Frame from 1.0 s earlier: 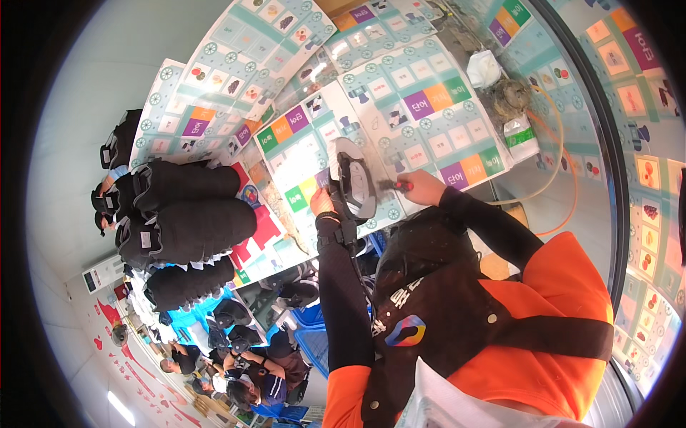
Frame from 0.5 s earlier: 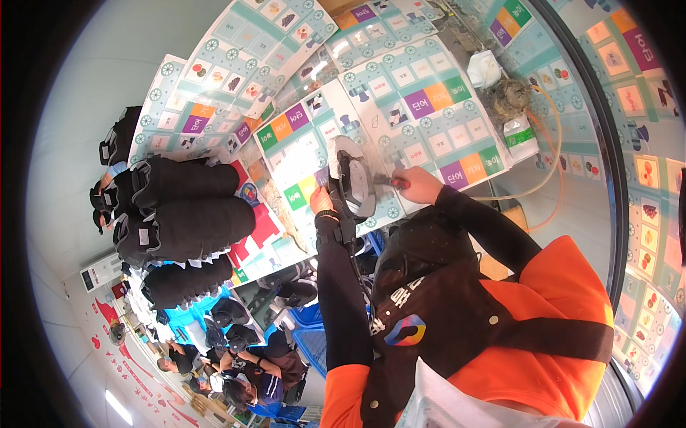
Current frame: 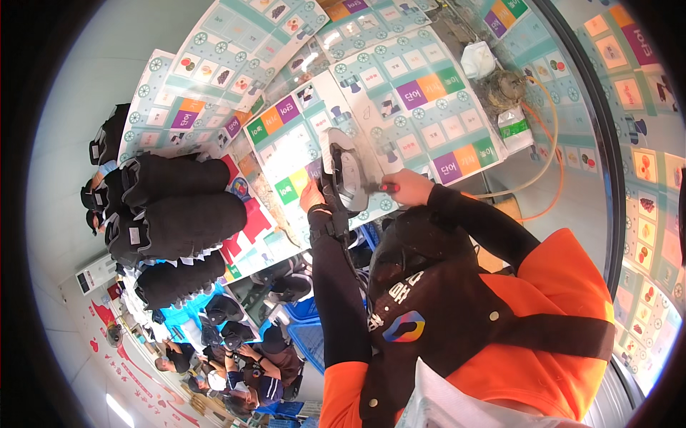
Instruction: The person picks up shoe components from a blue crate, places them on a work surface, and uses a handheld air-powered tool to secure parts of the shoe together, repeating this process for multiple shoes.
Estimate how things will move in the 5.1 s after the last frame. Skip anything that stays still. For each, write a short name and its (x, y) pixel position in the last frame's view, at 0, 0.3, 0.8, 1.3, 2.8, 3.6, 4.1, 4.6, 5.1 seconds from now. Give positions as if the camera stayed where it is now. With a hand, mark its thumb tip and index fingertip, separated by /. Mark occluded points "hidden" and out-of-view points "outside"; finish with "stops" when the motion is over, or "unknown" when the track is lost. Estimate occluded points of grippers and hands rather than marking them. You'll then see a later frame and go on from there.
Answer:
black shoe with white and gray bottom: (344, 172) (342, 176) (355, 181) (343, 169) (348, 181) (346, 192) stops
red-handled air tool with hose: (384, 187) (382, 189) (399, 182) (385, 163) (387, 181) (382, 175) (380, 174) (385, 188) (392, 192)
right hand: (394, 188)/(389, 187) (395, 188)/(392, 186) (406, 191)/(402, 186) (396, 167)/(392, 165) (401, 187)/(394, 184) (395, 179)/(391, 177) (389, 180)/(384, 178) (396, 195)/(397, 194) (407, 203)/(405, 199)

